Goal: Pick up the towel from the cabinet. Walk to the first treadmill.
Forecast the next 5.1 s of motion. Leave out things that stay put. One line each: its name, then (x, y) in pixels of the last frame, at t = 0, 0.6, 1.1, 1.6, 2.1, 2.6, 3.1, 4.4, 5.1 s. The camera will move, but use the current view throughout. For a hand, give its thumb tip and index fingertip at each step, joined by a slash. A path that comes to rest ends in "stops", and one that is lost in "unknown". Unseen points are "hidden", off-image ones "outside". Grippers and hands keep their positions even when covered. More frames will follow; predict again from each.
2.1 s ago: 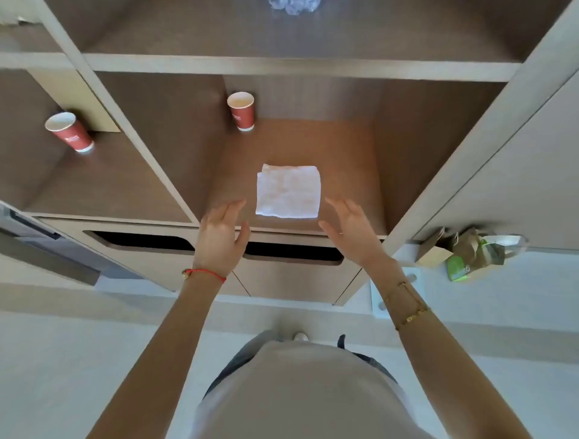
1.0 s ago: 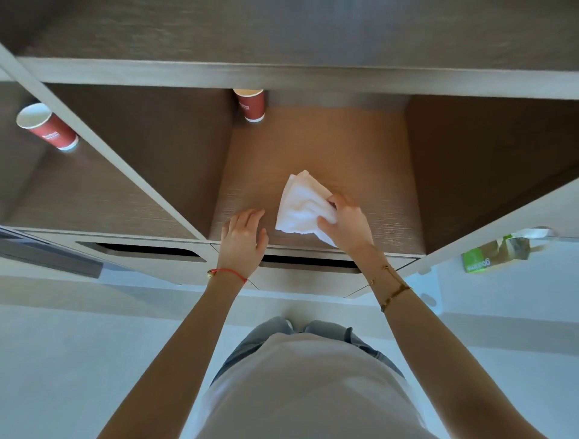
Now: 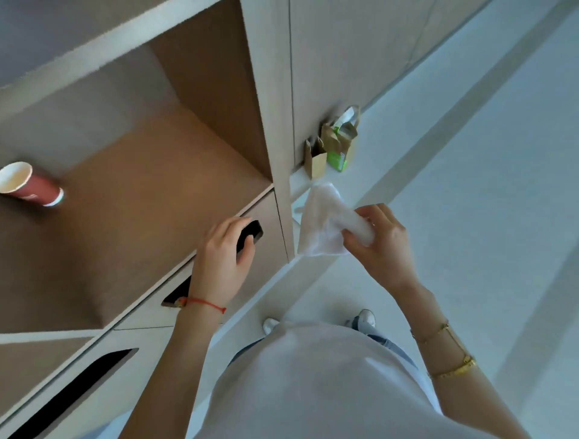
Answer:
white towel: (329, 221) outside outside outside outside outside outside hidden hidden
left hand: (246, 239)/(249, 221) (501, 242)/(504, 227) outside outside outside outside outside outside unknown
right hand: (347, 233)/(355, 220) outside outside outside outside outside outside unknown

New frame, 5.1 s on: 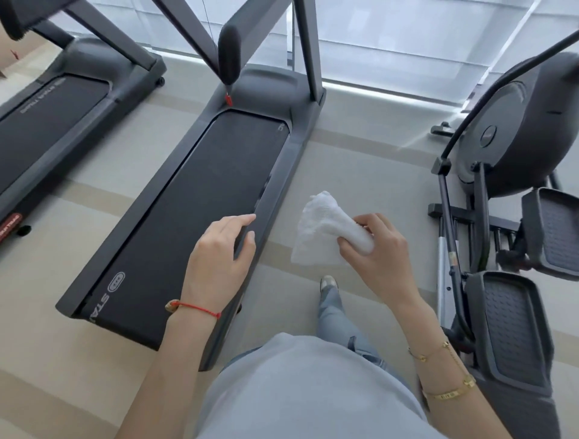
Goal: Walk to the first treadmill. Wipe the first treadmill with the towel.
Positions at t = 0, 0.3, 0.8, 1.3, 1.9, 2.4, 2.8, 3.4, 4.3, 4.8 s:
white towel: (325, 231) (325, 150) (302, 34) outside (252, 17) (252, 23) (246, 25) (249, 16) (234, 42) (232, 39)
left hand: (247, 235)/(251, 220) (267, 155)/(268, 145) (263, 53)/(259, 45) (228, 26)/(222, 19) (226, 28)/(227, 31) (223, 35)/(224, 37) (222, 35)/(230, 44) (219, 41)/(214, 42) (224, 71)/(233, 68) (225, 62)/(222, 61)
right hand: (345, 242)/(352, 229) (340, 158)/(345, 147) (317, 35)/(320, 25) outside (248, 13)/(233, 9) (240, 4)/(243, 20) (235, 14)/(244, 23) outside/(234, 20) (226, 36)/(213, 45) (220, 31)/(219, 43)

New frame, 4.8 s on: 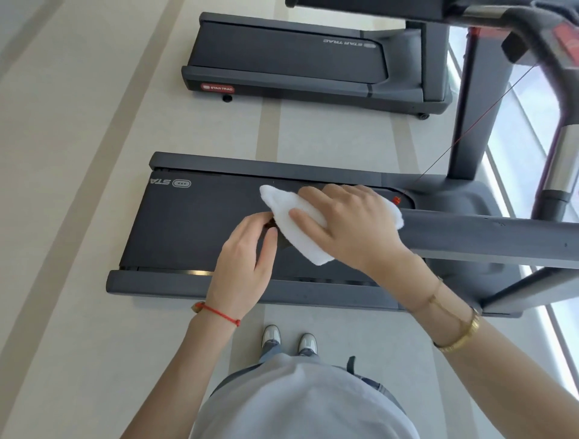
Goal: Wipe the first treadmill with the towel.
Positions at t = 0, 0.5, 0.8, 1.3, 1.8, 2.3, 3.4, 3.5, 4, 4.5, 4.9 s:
white towel: (317, 222) (361, 223) (398, 225) (425, 229) (418, 227) (436, 230) (413, 228) (417, 229) (409, 228) (410, 228) (421, 228)
left hand: (268, 229)/(278, 221) (303, 211)/(311, 199) (333, 202)/(337, 207) (345, 195)/(338, 214) (337, 194)/(333, 216) stops
right hand: (299, 204)/(312, 203) (355, 209)/(354, 203) (403, 189)/(408, 220) (415, 201)/(423, 222) (405, 192)/(420, 219) (427, 207)/(437, 226) (404, 197)/(412, 224) (415, 202)/(419, 225) (404, 201)/(414, 225) (406, 201)/(409, 222) (409, 204)/(408, 225)

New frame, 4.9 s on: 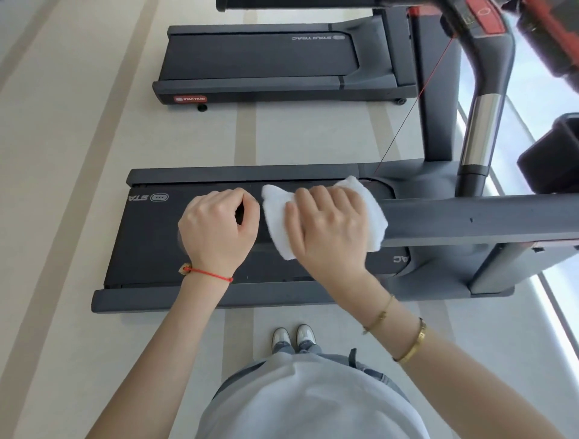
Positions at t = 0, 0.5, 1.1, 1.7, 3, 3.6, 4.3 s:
white towel: (323, 217) (367, 216) (547, 208) outside (515, 210) (510, 213) (524, 211)
left hand: (236, 193)/(241, 214) (252, 190)/(253, 210) (430, 188)/(419, 206) (485, 184)/(472, 214) (443, 185)/(429, 216) (438, 187)/(430, 218) (431, 194)/(410, 203)
right hand: (305, 194)/(313, 215) (357, 197)/(355, 206) (557, 187)/(540, 200) outside/(569, 190) (499, 200)/(492, 199) (487, 218)/(484, 193) (499, 217)/(499, 190)

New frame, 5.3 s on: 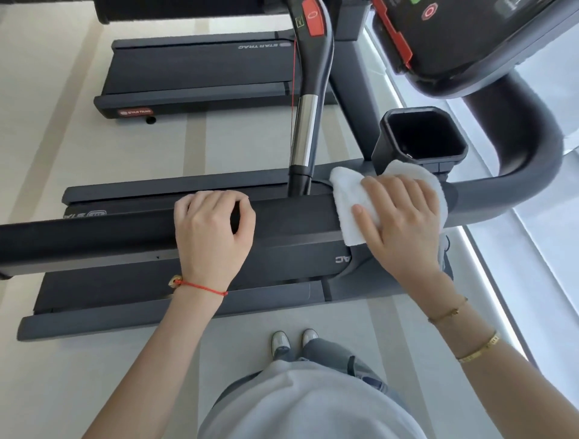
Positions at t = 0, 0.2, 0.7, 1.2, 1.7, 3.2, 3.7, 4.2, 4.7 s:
white towel: (385, 203) (370, 204) (431, 194) (507, 147) (449, 143) (414, 131) (396, 132) (435, 145) (435, 144)
left hand: (237, 198)/(242, 206) (269, 195)/(273, 200) (364, 177)/(361, 187) (388, 137)/(382, 149) (390, 131)/(372, 124) (392, 133)/(388, 140) (391, 134)/(385, 150) stops
right hand: (363, 196)/(369, 182) (356, 197)/(351, 185) (415, 206)/(409, 186) (542, 135)/(527, 125) (450, 141)/(444, 112) (416, 125)/(406, 105) (394, 124)/(388, 109) (423, 139)/(432, 131) (424, 137)/(430, 132)

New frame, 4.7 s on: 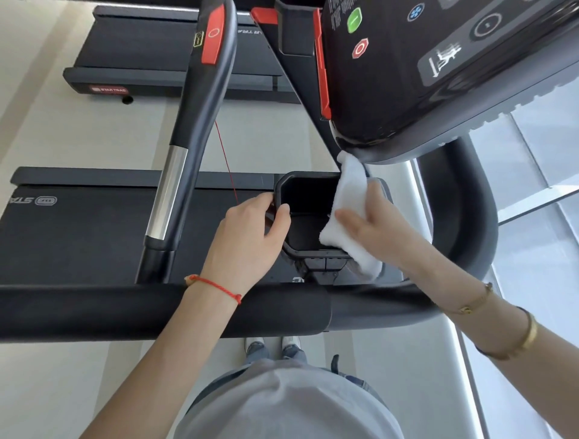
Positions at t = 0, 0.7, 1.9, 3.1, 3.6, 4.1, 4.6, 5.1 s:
white towel: (352, 214) (294, 195) (352, 212) (295, 192) (294, 193) (349, 205) (374, 203) (326, 247)
left hand: (285, 201)/(279, 215) (283, 204)/(271, 224) (285, 201)/(280, 213) (283, 202)/(273, 222) (283, 202)/(273, 222) (284, 200)/(279, 213) (285, 202)/(284, 217) (254, 202)/(269, 194)
right hand: (336, 205)/(351, 195) (285, 187)/(285, 166) (341, 216)/(357, 192) (294, 187)/(289, 160) (295, 184)/(286, 160) (339, 214)/(357, 185) (379, 200)/(366, 176) (300, 262)/(320, 248)

